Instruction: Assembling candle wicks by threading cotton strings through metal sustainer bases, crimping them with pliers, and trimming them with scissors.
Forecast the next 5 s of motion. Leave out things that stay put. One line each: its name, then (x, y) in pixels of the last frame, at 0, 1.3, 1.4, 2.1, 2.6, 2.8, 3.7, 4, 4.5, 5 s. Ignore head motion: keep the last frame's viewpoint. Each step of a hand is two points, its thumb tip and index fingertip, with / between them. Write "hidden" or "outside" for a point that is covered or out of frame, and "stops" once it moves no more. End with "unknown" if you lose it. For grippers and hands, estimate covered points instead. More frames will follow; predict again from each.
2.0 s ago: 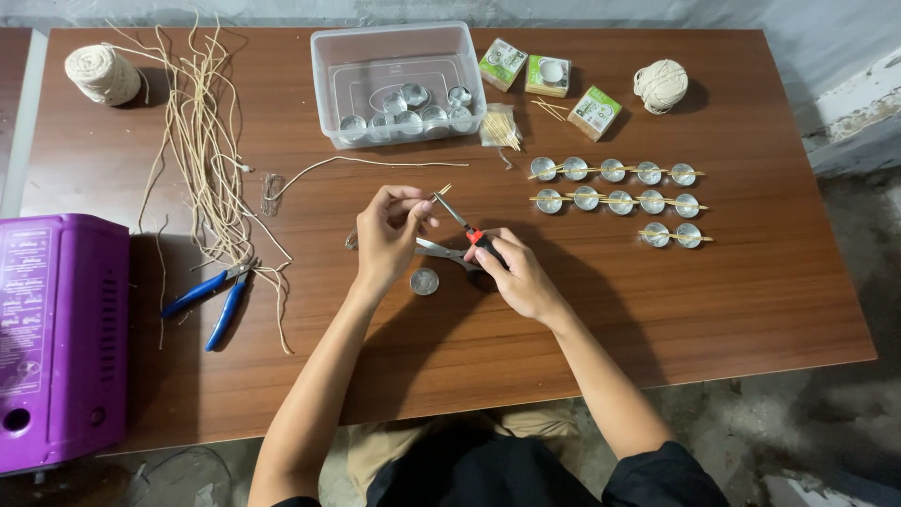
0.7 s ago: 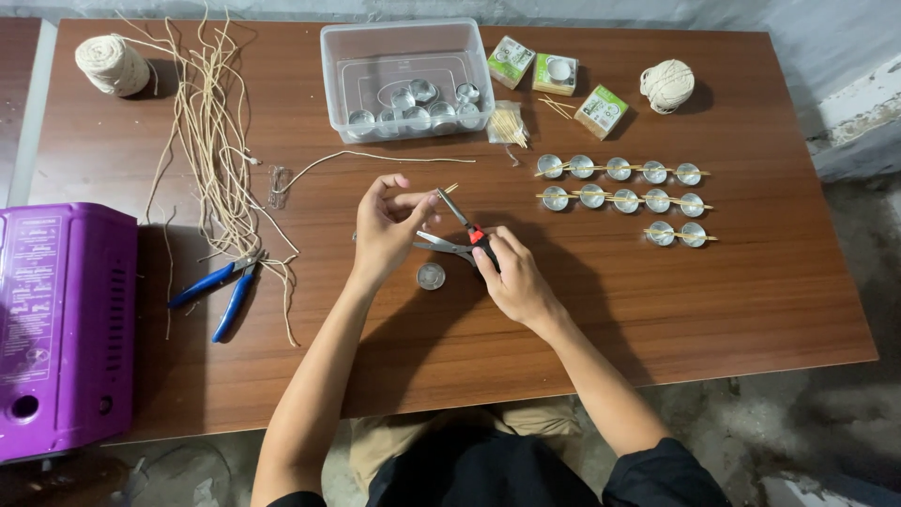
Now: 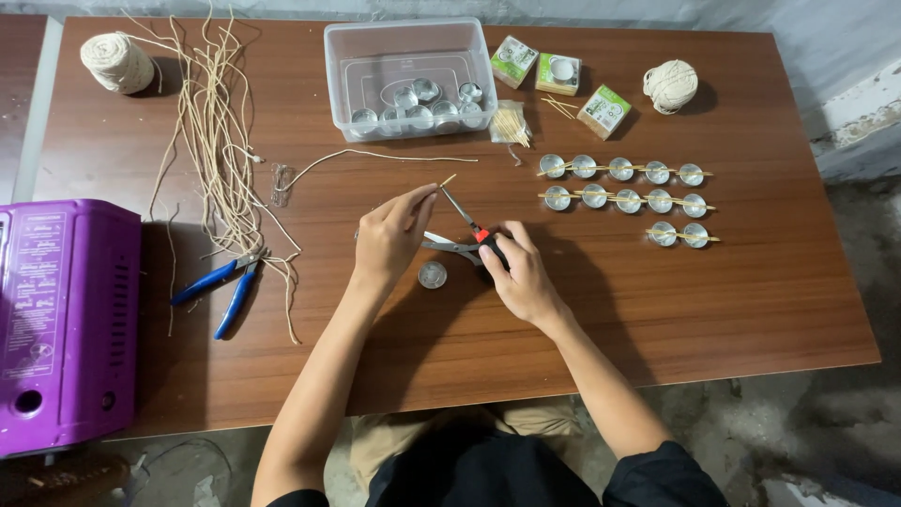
left hand: (429, 197)/(433, 188) (437, 196)/(443, 187) (438, 196)/(444, 188) (442, 200)/(445, 192) (443, 201)/(448, 190) (440, 202)/(447, 190) (444, 198)/(450, 202) (446, 201)/(448, 199) stops

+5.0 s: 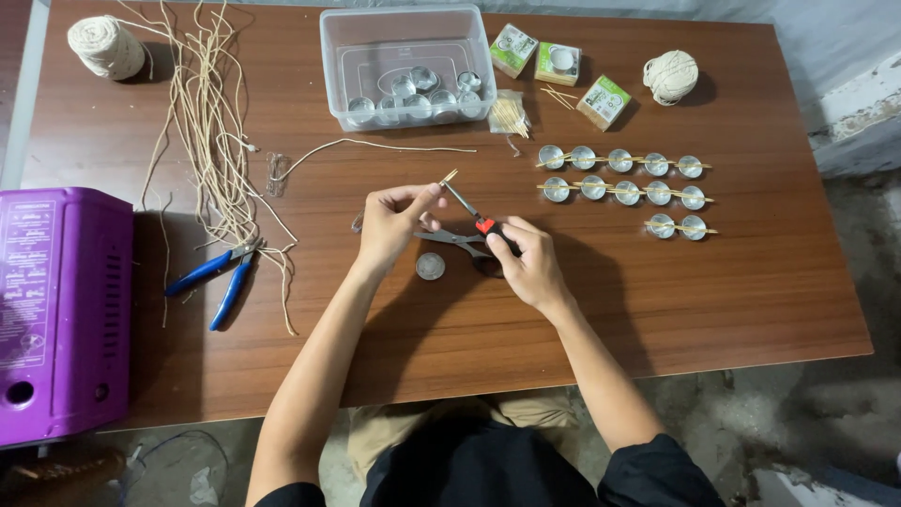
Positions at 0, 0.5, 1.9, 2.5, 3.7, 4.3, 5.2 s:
red and black needle-nose pliers: (486, 225) (512, 213) (325, 263) stops
black-handled scissors: (460, 241) (460, 241) (460, 241) (460, 241) (486, 245) (487, 189) (482, 192)
wooden toothpick wick holder: (443, 182) (428, 173) (392, 258) (384, 256) (469, 198) stops
long cotton string: (369, 144) (369, 144) (369, 144) (369, 144) (364, 140) (366, 165) (381, 160)
left hand: (440, 188)/(443, 186) (425, 177)/(434, 179) (356, 311)/(318, 301) (354, 318)/(303, 293) (434, 135)/(436, 127) (452, 137)/(452, 137) (463, 157)/(463, 156)
right hand: (490, 232)/(492, 250) (519, 216)/(498, 234) (412, 248)/(402, 231) (391, 257)/(400, 243) (503, 277)/(502, 254) (474, 210)/(469, 201) (465, 212)/(459, 202)

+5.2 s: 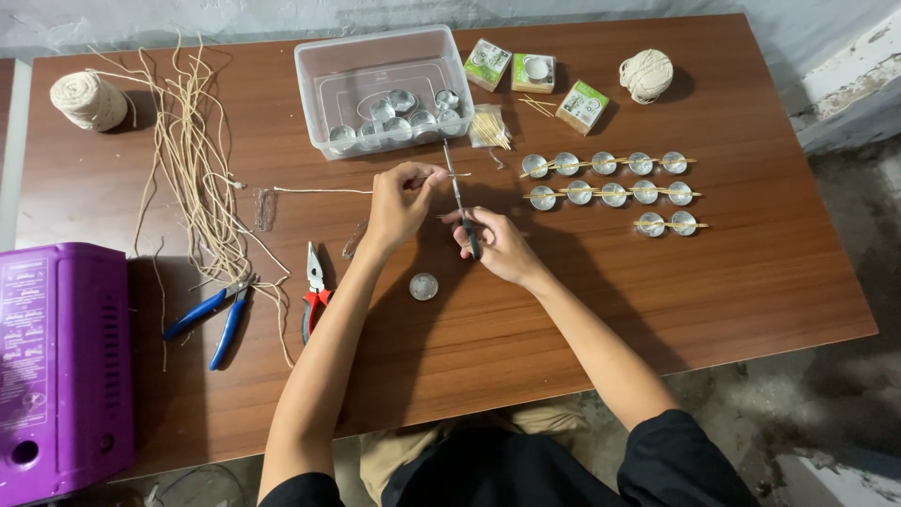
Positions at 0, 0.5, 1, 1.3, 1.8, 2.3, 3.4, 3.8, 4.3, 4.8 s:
black-handled scissors: (463, 213) (462, 213) (460, 213) (472, 214) (492, 237) (489, 266) (477, 269) stops
wooden toothpick wick holder: (453, 215) (453, 215) (453, 215) (453, 215) (453, 215) (453, 215) (422, 232) (412, 234) (420, 232) (427, 240)
short piece of cotton wick: hidden hidden hidden hidden (465, 199) (465, 199) hidden hidden (471, 219) (473, 232)
left hand: (444, 177)/(444, 176) (446, 177)/(447, 176) (444, 174)/(445, 174) (434, 172)/(433, 172) (404, 198)/(399, 172) (401, 234)/(395, 227) (419, 228)/(419, 225) (409, 224)/(411, 222) (420, 232)/(416, 211) (431, 238)/(432, 225)
right hand: (451, 231)/(445, 221) (448, 231)/(444, 221) (449, 231)/(445, 218) (461, 227)/(453, 216) (512, 268)/(496, 241) (503, 276)/(500, 260) (431, 235)/(430, 232) (477, 217)/(474, 209) (472, 221)/(481, 219) (473, 234)/(484, 231)

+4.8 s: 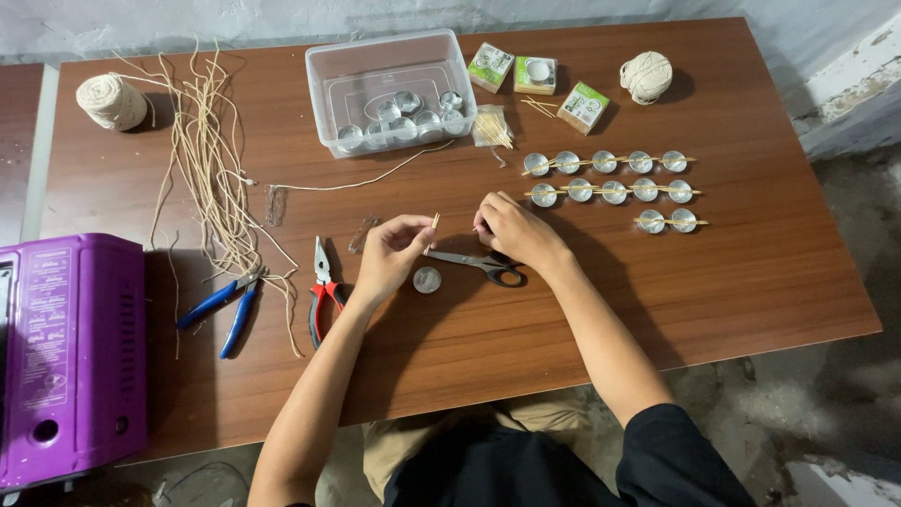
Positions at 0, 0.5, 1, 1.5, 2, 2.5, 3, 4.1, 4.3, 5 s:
wooden toothpick wick holder: (431, 234) (439, 238) (450, 241) (450, 240) (447, 236) (447, 230) (450, 224) (444, 222) (449, 221) (442, 225)
short piece of cotton wick: (476, 228) (464, 229) (457, 235) (454, 236) (449, 234) (453, 228) hidden hidden hidden hidden
left hand: (435, 232)/(436, 220) (440, 243)/(442, 229) (449, 248)/(452, 239) (446, 246)/(446, 230) (446, 241)/(439, 223) (440, 232)/(435, 223) (441, 231)/(433, 222) (442, 228)/(432, 221) (442, 228)/(433, 220) (438, 230)/(423, 221)
right hand: (477, 230)/(487, 227) (470, 231)/(473, 230) (455, 237)/(450, 230) (454, 235)/(456, 235) (451, 234)/(449, 234) (457, 227)/(454, 229) (452, 221)/(452, 226) stops

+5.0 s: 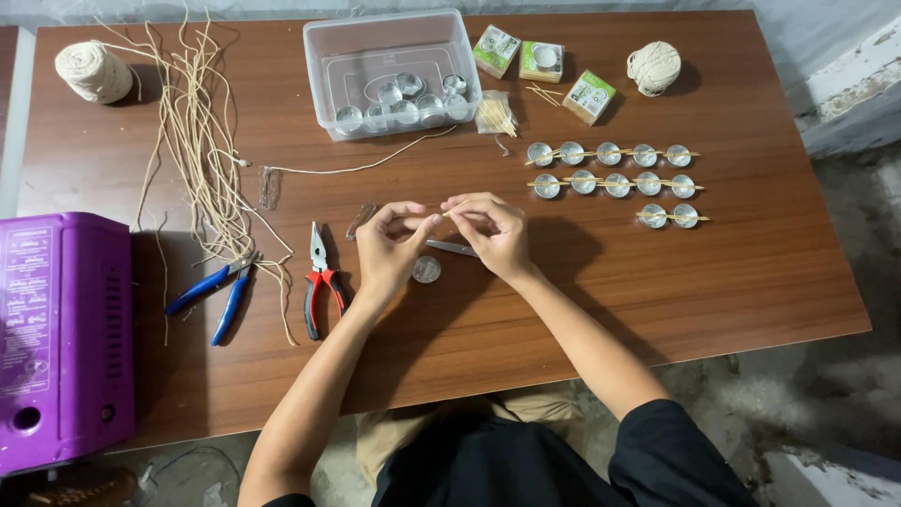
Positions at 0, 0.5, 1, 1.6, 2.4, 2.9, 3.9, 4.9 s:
wooden toothpick wick holder: (445, 214) (449, 219) (444, 218) (441, 220) (426, 256) (427, 269) stops
short piece of cotton wick: hidden hidden (446, 218) (445, 215) (428, 256) (428, 271) stops
left hand: (440, 219)/(425, 208) (439, 218)/(427, 206) (434, 220)/(435, 215) (451, 229)/(439, 212) (416, 255)/(415, 252) (411, 273)/(412, 269) (412, 278)/(410, 273) (413, 301)/(393, 259)
right hand: (450, 212)/(451, 210) (457, 213)/(452, 216) (452, 216)/(445, 218) (449, 216)/(443, 216) (440, 258)/(433, 258) (442, 269)/(437, 271) (447, 270)/(441, 276) (438, 288)/(440, 257)

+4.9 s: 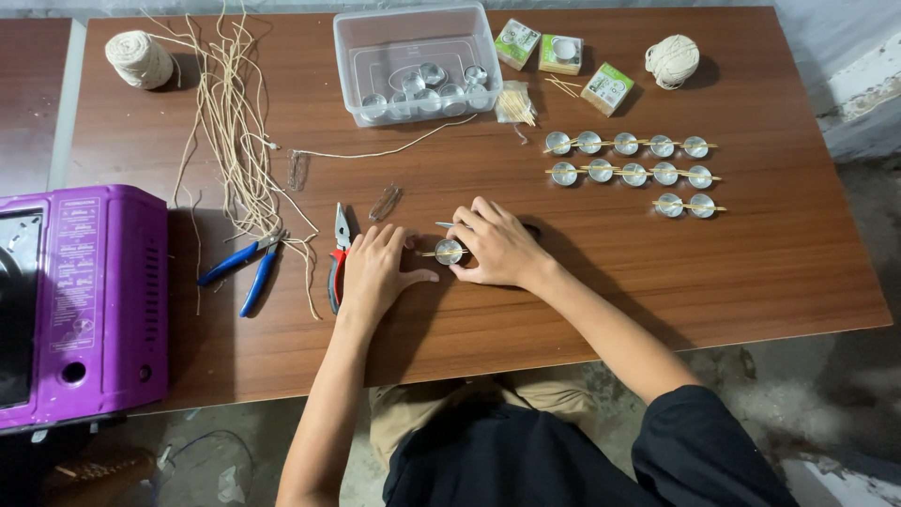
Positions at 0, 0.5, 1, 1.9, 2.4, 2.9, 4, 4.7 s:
wooden toothpick wick holder: (445, 253) (529, 225) (702, 178) (730, 162) (721, 164) (669, 153) stops
short piece of cotton wick: (448, 252) (509, 235) (640, 204) (667, 195) (662, 194) hidden hidden (635, 202)
small metal tealight cup: (448, 252) (510, 234) (651, 200) (699, 179) (705, 172) (669, 156) stops
small metal tealight cup: hidden hidden hidden hidden hidden hidden (454, 130) (462, 240)
left hand: (431, 280)/(412, 238) (434, 279)/(414, 239) (446, 281)/(412, 253) (449, 269)/(431, 237) (447, 269)/(428, 238) (456, 281)/(443, 243) (464, 264)/(445, 234) (467, 256)/(458, 223)
right hand: (455, 267)/(458, 237) (509, 251)/(515, 222) (626, 226)/(635, 198) (653, 219)/(656, 191) (650, 221)/(655, 190) (576, 163)/(576, 142) (455, 120)/(455, 120) (468, 260)/(464, 222)

